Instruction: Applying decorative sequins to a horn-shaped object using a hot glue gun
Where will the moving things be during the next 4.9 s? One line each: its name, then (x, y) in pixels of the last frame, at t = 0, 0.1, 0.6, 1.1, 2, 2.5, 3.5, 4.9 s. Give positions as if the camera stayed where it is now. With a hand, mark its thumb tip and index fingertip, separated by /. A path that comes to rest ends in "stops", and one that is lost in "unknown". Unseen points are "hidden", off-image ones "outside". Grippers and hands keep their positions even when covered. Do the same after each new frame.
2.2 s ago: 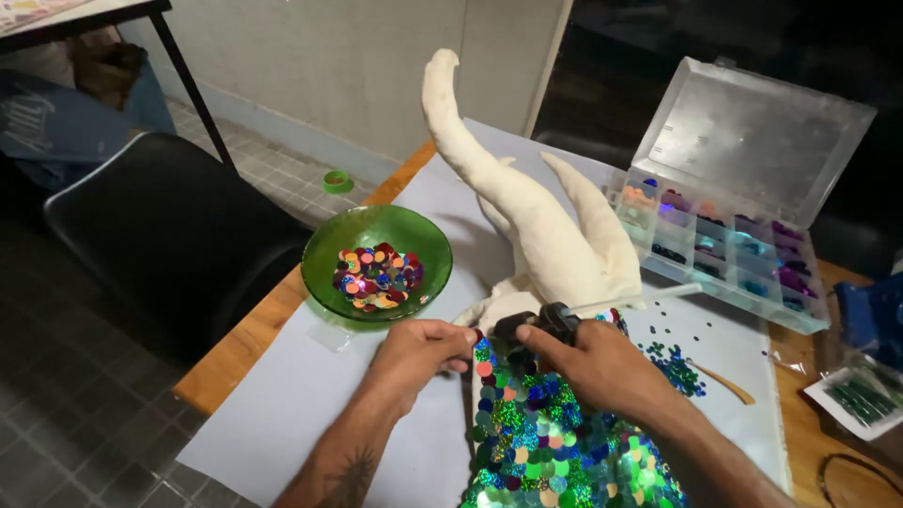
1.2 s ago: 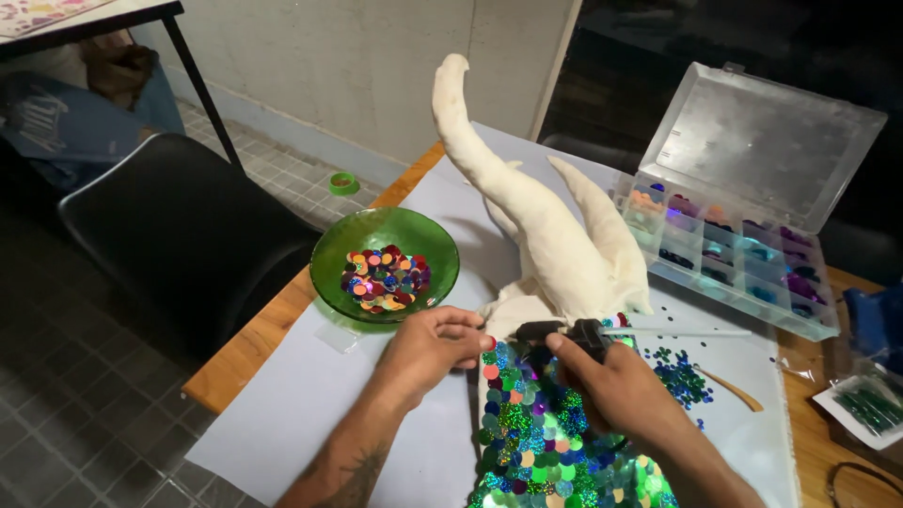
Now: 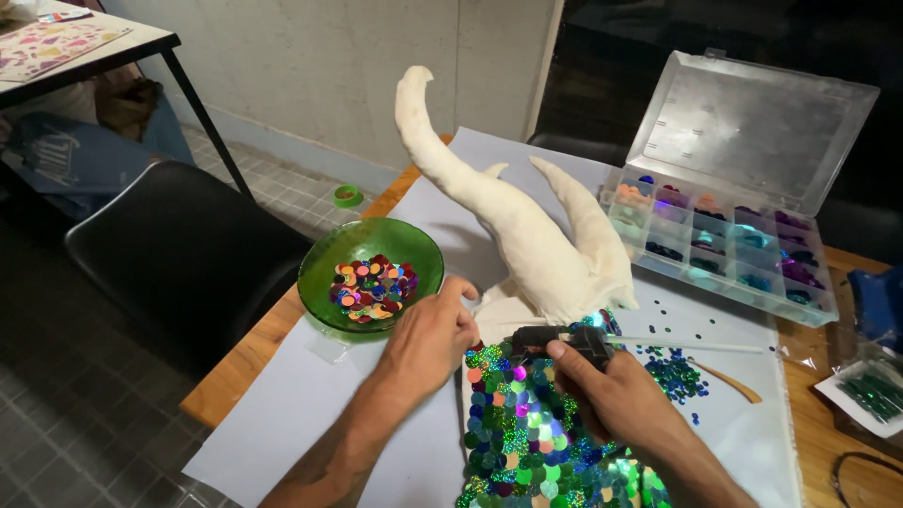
black hot glue gun: (567, 344) (567, 343) (574, 339) (589, 340) (639, 331) (731, 327) (725, 329) (645, 342)
left hand: (471, 333)/(473, 299) (476, 333)/(473, 294) (479, 348)/(458, 335) (488, 342)/(459, 334) (481, 346)/(461, 331) (478, 342)/(460, 332) (367, 287)/(371, 281) (377, 281)/(387, 283)
right hand: (551, 343)/(570, 393) (552, 344)/(571, 396) (558, 345)/(579, 396) (571, 343)/(579, 398) (634, 337)/(594, 342) (750, 342)/(672, 316) (735, 351)/(669, 350) (631, 352)/(602, 367)

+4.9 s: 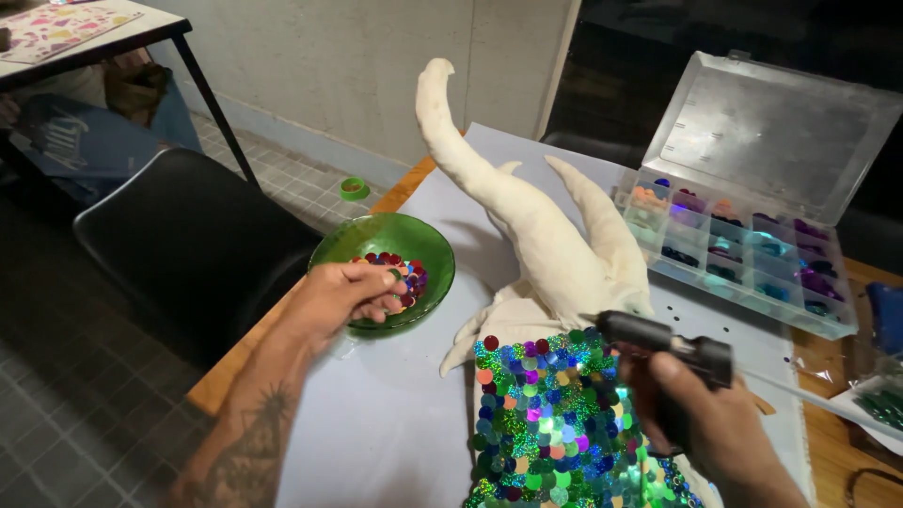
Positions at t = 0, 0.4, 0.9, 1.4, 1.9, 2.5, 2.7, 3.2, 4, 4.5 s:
black hot glue gun: (670, 353) (577, 337) (557, 329) (555, 330) (574, 338) (582, 343) (586, 342) (593, 341) (615, 341) (622, 338)
green sequin: (395, 275) (453, 326) (487, 335) (494, 339) (486, 329) (508, 340) stops
left hand: (394, 280)/(403, 282) (455, 326)/(454, 325) (487, 332)/(488, 331) (492, 332)/(490, 333) (486, 332)/(489, 326) (504, 337)/(499, 336) (508, 341)/(503, 338) (505, 342)/(477, 336) (508, 344)/(487, 327) (504, 339)/(492, 327)
right hand: (657, 362)/(624, 376) (555, 338)/(595, 388) (535, 330)/(563, 387) (531, 334)/(559, 389) (551, 333)/(589, 396) (561, 343)/(572, 398) (568, 339)/(577, 395) (572, 342)/(579, 404) (599, 341)/(606, 396) (605, 339)/(598, 384)

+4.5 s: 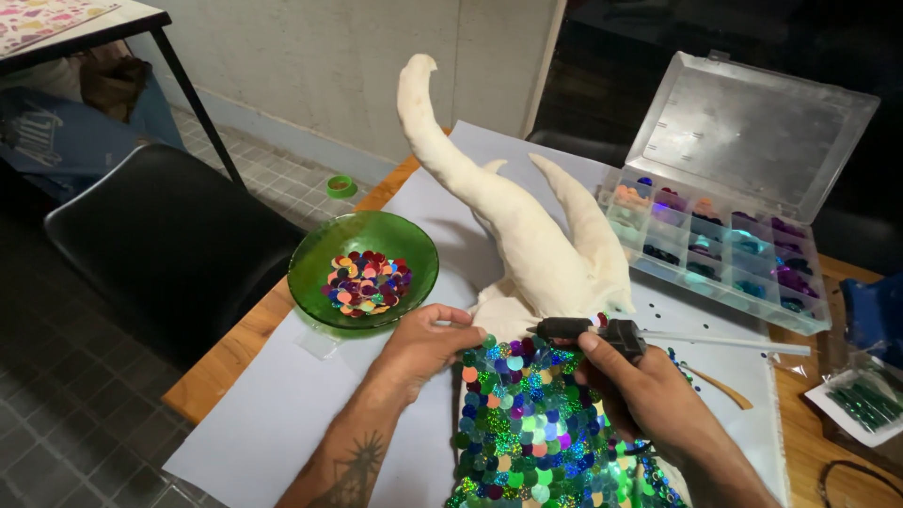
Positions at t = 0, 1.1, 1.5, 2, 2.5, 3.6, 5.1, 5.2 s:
black hot glue gun: (600, 336) (725, 341) (789, 343) (807, 340) (766, 344) (553, 332) (592, 337) (596, 336)
glittery green sequin: hidden hidden hidden hidden hidden (389, 301) (499, 338) (501, 339)
left hand: (485, 338)/(474, 326) (479, 329)/(475, 325) (485, 345)/(475, 323) (385, 269)/(382, 266) (374, 284)/(360, 299) (386, 312)/(386, 304) (493, 340)/(495, 343) (502, 341)/(483, 335)
right hand: (583, 336)/(576, 381) (741, 357)/(665, 330) (824, 363)/(719, 330) (836, 364)/(728, 324) (782, 365)/(688, 333) (531, 331)/(557, 379) (569, 340)/(579, 392) (573, 340)/(598, 398)

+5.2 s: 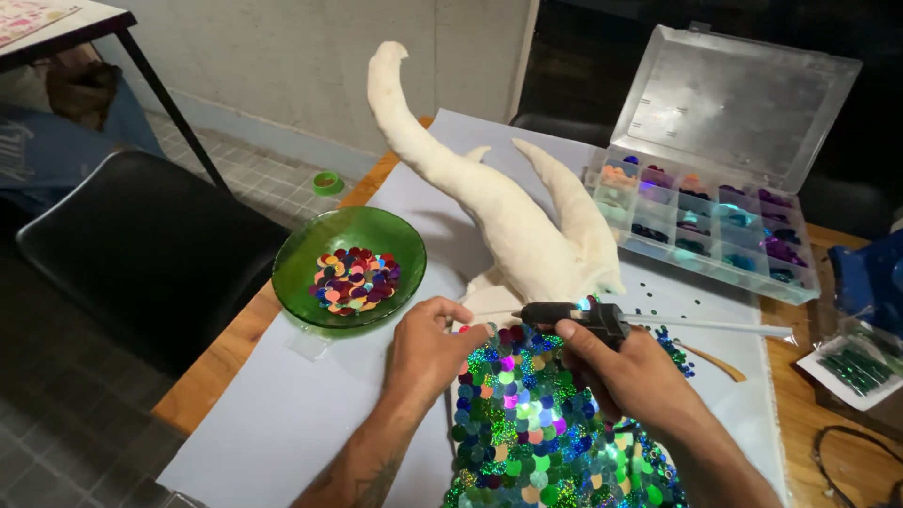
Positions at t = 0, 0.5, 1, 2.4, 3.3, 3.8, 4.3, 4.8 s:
black hot glue gun: (584, 320) (601, 315) (609, 312) (620, 311) (727, 301) (757, 288) (733, 294) (727, 296)
left hand: (490, 331)/(472, 327) (488, 324)/(448, 305) (492, 330)/(497, 307) (500, 336)/(471, 313) (477, 318)/(446, 293) (343, 281)/(355, 271) (366, 291)/(368, 276) (374, 304)/(366, 248)
right hand: (561, 326)/(589, 382) (583, 319)/(590, 371) (588, 315)/(600, 370) (600, 311)/(589, 355) (730, 308)/(679, 291) (772, 303)/(710, 286) (741, 310)/(692, 296) (734, 311)/(680, 292)

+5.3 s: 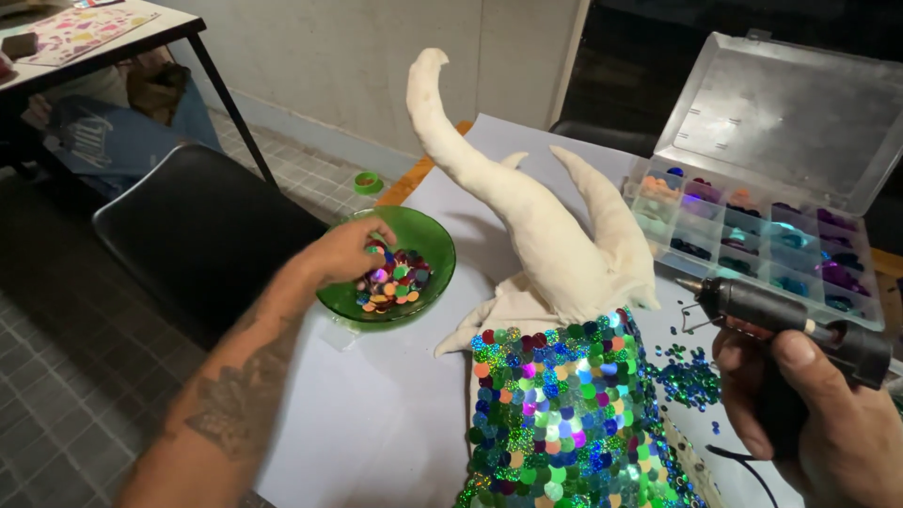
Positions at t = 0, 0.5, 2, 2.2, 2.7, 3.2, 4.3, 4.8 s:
black hot glue gun: (783, 322) (756, 324) (644, 345) (659, 342) (665, 332) (668, 334) (661, 338) (650, 340)
left hand: (381, 259)/(392, 247) (368, 286)/(384, 269) (471, 322)/(475, 320) (416, 300)/(424, 294) (367, 266)/(371, 269) (389, 276)/(395, 268) (393, 255)/(370, 269) (407, 274)/(397, 284)
right hand: (789, 336)/(731, 314) (761, 338)/(709, 318) (625, 350)/(650, 416) (644, 349)/(665, 402) (650, 336)/(680, 413) (654, 340)/(659, 402) (646, 340)/(667, 420) (633, 348)/(635, 393)

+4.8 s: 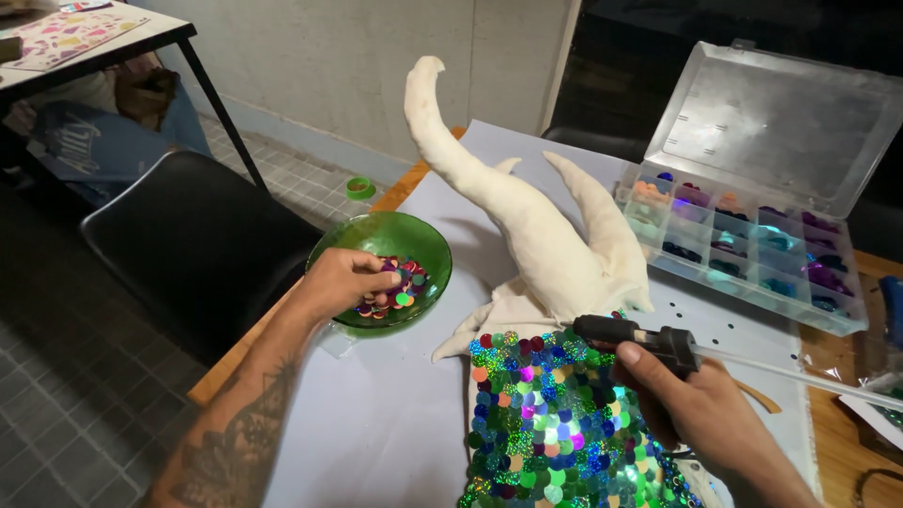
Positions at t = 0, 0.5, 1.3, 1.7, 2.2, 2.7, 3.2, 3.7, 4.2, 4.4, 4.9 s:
black hot glue gun: (641, 340) (619, 344) (595, 340) (580, 332) (582, 332) (587, 334) (615, 333) (635, 334) (666, 334) (673, 333) (699, 328)
dark purple sequin: hidden hidden hidden hidden (471, 306) (501, 320) (517, 333) (522, 335) stops
left hand: (401, 278)/(391, 288) (373, 276)/(391, 265) (422, 274)/(398, 287) (405, 262)/(378, 285) (463, 314)/(464, 299) (490, 318)/(493, 314) (508, 326)/(513, 330) (515, 322)/(516, 324) (486, 357)/(531, 342) (480, 358)/(524, 332) (410, 291)/(434, 263)
right hand: (624, 348)/(627, 393) (601, 351)/(596, 398) (577, 344)/(601, 396) (556, 336)/(606, 382) (566, 334)/(596, 386) (566, 337)/(588, 386) (600, 339)/(588, 369) (619, 339)/(615, 387) (651, 336)/(641, 388) (656, 336)/(645, 380) (684, 328)/(661, 367)

